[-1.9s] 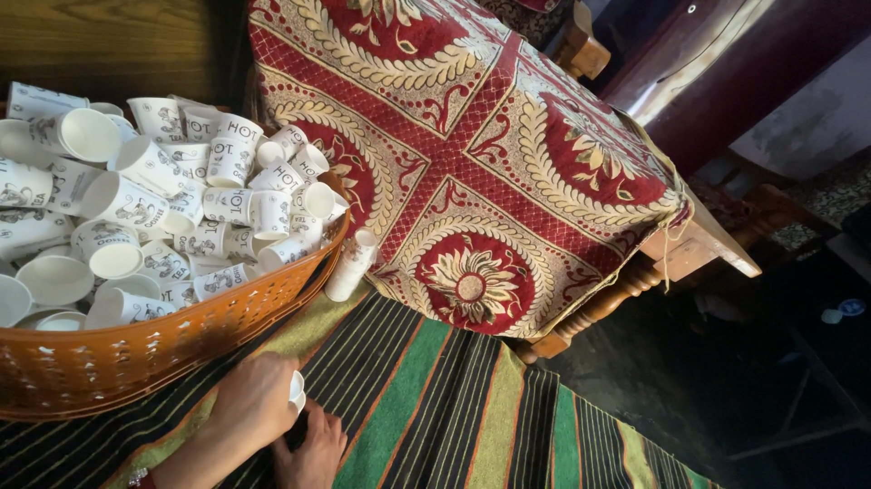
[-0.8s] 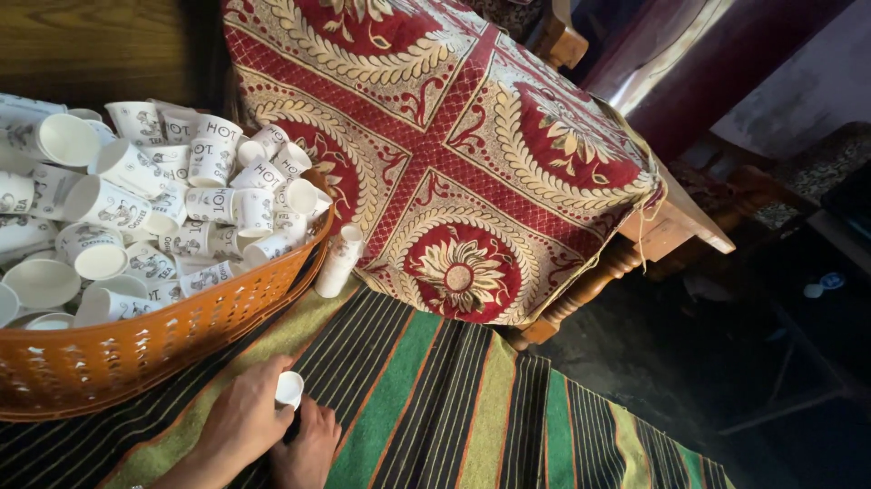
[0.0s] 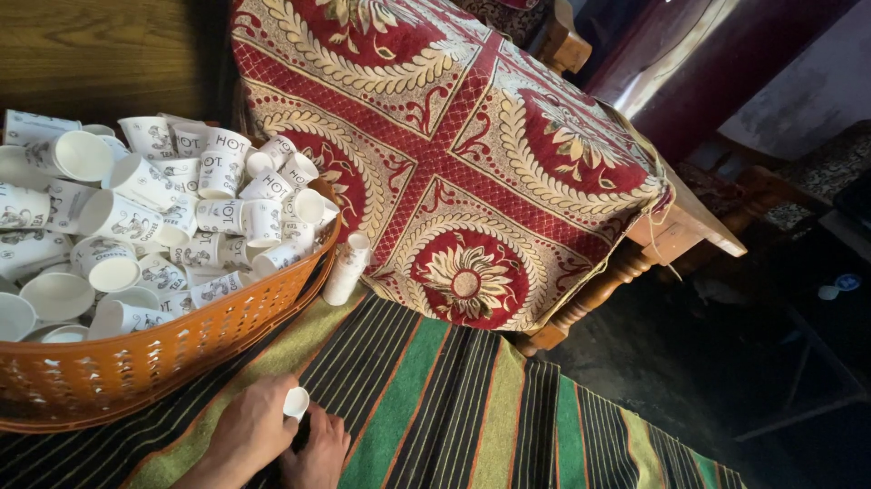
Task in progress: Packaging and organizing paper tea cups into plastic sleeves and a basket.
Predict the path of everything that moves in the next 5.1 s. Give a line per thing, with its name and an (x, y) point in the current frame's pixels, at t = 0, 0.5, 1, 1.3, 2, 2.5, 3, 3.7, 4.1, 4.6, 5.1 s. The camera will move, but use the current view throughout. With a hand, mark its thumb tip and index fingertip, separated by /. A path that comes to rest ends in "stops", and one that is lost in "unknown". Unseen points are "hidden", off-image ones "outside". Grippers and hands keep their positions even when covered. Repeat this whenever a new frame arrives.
white printed paper cup: (120, 217) (120, 217) (120, 217) (120, 217) (120, 217) (120, 217) (112, 220) (122, 233) (232, 272) (307, 364) (306, 387)
left hand: (292, 418)/(291, 394) (289, 421)/(285, 395) (284, 415)/(287, 392) (286, 416)/(287, 384) (175, 262)/(140, 245) (174, 282)/(107, 208) (168, 279)/(120, 221) (116, 260)/(95, 200) (241, 293)/(216, 247) (318, 383)/(302, 344) (310, 410)/(298, 365)
right hand: (278, 440)/(306, 401) (275, 440)/(303, 401) (272, 439)/(303, 400) (270, 439)/(300, 400) (258, 440)/(300, 406) (260, 439)/(303, 408) (260, 440)/(303, 410) (263, 440)/(305, 407) (257, 440)/(300, 404) (267, 444)/(303, 410) (276, 443)/(307, 412)

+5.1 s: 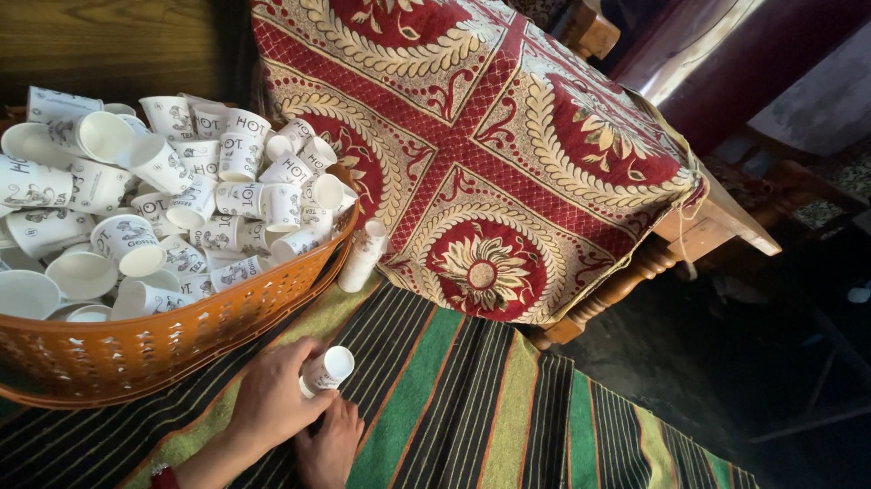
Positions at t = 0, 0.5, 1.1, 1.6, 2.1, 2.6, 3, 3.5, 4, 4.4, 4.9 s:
white printed paper cup: (328, 368) (322, 381) (317, 382) (315, 382) (317, 382) (322, 381) hidden hidden hidden hidden hidden
white printed paper cup: (128, 244) (128, 244) (128, 244) (128, 244) (128, 244) (128, 244) (128, 244) (128, 244) (128, 244) (140, 249) (146, 251)
left hand: (331, 391)/(321, 347) (324, 403)/(315, 358) (317, 403)/(307, 362) (317, 401)/(306, 373) (319, 402)/(307, 364) (323, 400)/(314, 358) (316, 319)/(312, 325) (138, 234)/(86, 203) (165, 269)/(91, 191) (161, 270)/(119, 223) (162, 273)/(128, 238)
right hand: (295, 421)/(325, 392) (298, 420)/(324, 391) (302, 420)/(324, 388) (300, 424)/(329, 380) (304, 416)/(331, 379) (312, 418)/(337, 378) (303, 406)/(339, 382) stops

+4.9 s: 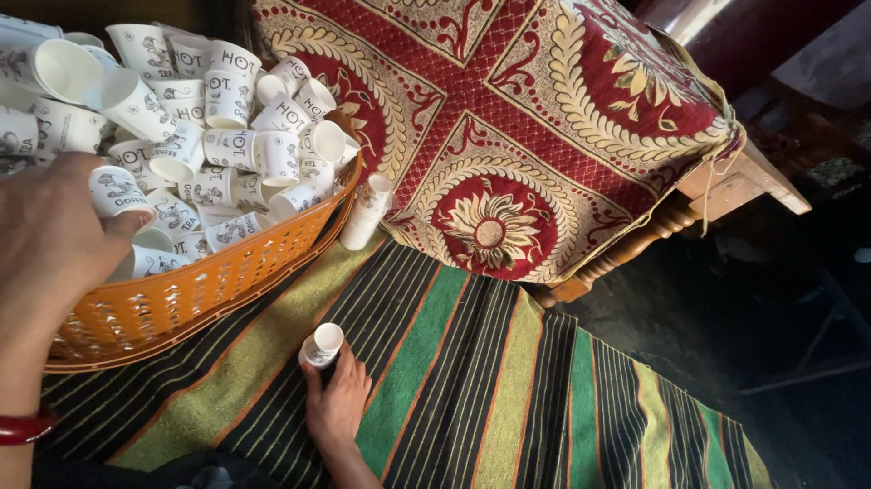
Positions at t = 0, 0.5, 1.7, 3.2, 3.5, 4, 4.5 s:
white printed paper cup: (121, 197) (88, 158) (368, 377) (319, 280) (315, 289) (319, 293) (331, 319)
left hand: (142, 222)/(99, 182) (127, 175)/(105, 137) (377, 394)/(366, 354) (329, 297)/(321, 272) (324, 306)/(316, 278) (329, 310)/(318, 280) (343, 336)/(335, 299)
right hand: (306, 364)/(341, 339) (306, 363)/(343, 338) (336, 452)/(385, 409) (305, 381)/(361, 350) (295, 372)/(345, 337) (299, 364)/(335, 337) (301, 365)/(331, 341)

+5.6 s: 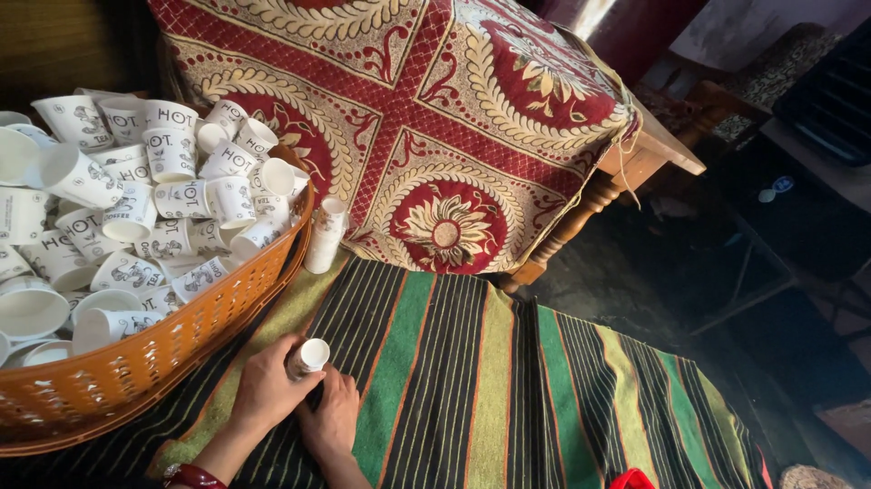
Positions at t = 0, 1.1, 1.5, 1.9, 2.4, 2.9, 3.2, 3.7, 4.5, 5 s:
white printed paper cup: (181, 198) (181, 198) (181, 198) hidden hidden hidden (198, 196) (189, 228) (302, 291) (305, 303)
left hand: (322, 373)/(300, 337) (328, 367)/(305, 328) (313, 302)/(301, 293) (259, 230)/(238, 167) (259, 221)/(244, 167) (250, 230)/(234, 183) (241, 226)/(212, 178) (219, 256)/(201, 209) (319, 313)/(292, 279) (323, 320)/(296, 286)

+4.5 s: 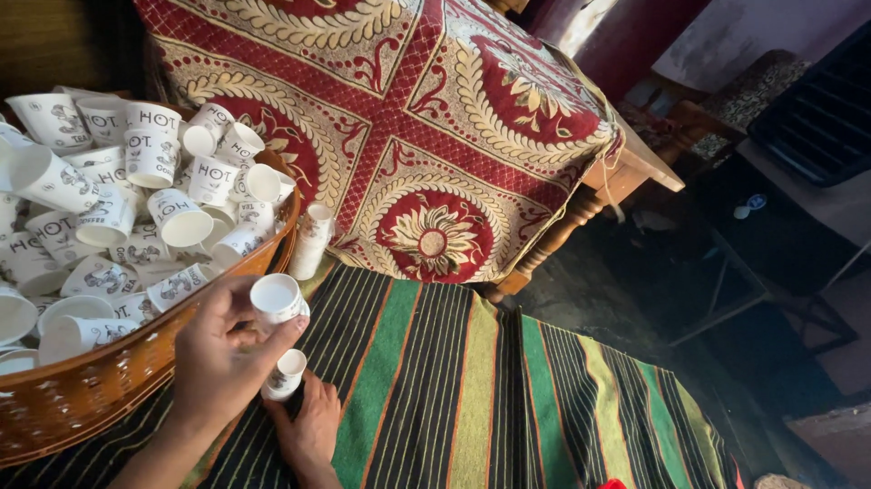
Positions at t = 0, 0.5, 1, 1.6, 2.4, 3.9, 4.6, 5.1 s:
white printed paper cup: (279, 300) (282, 313) (282, 323) (291, 347) (295, 363) hidden hidden hidden
left hand: (296, 323)/(269, 288) (300, 330)/(272, 295) (303, 339)/(271, 305) (306, 359)/(281, 324) (306, 381)/(290, 346) (224, 263)/(194, 223) (185, 276)/(130, 241) (172, 270)/(128, 245)

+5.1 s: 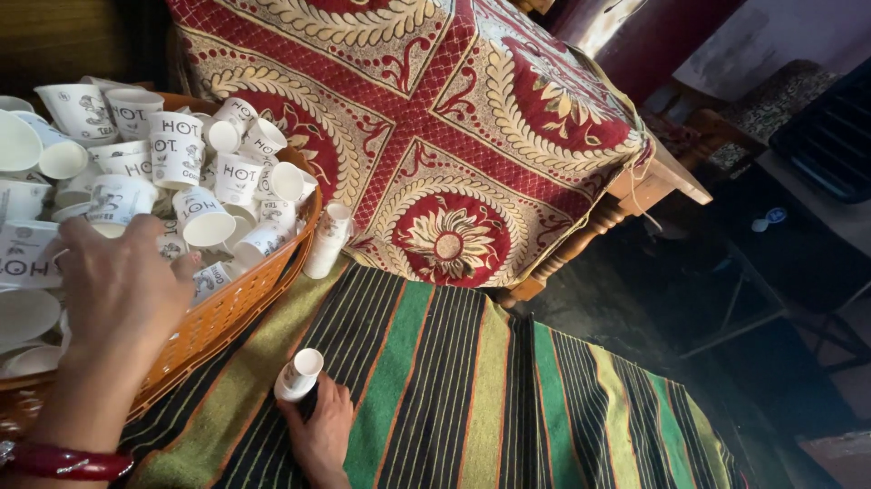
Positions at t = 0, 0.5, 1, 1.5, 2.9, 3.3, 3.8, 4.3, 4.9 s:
white printed paper cup: (120, 204) (158, 220) (183, 226) (272, 261) (313, 365) (308, 367) hidden hidden hidden
left hand: (194, 263)/(152, 237) (179, 249)/(129, 255) (206, 248)/(153, 207) (291, 278)/(264, 237) (320, 377)/(305, 350) (312, 378)/(300, 351) (325, 357)/(312, 312) (144, 254)/(119, 243) (122, 281)/(66, 232)

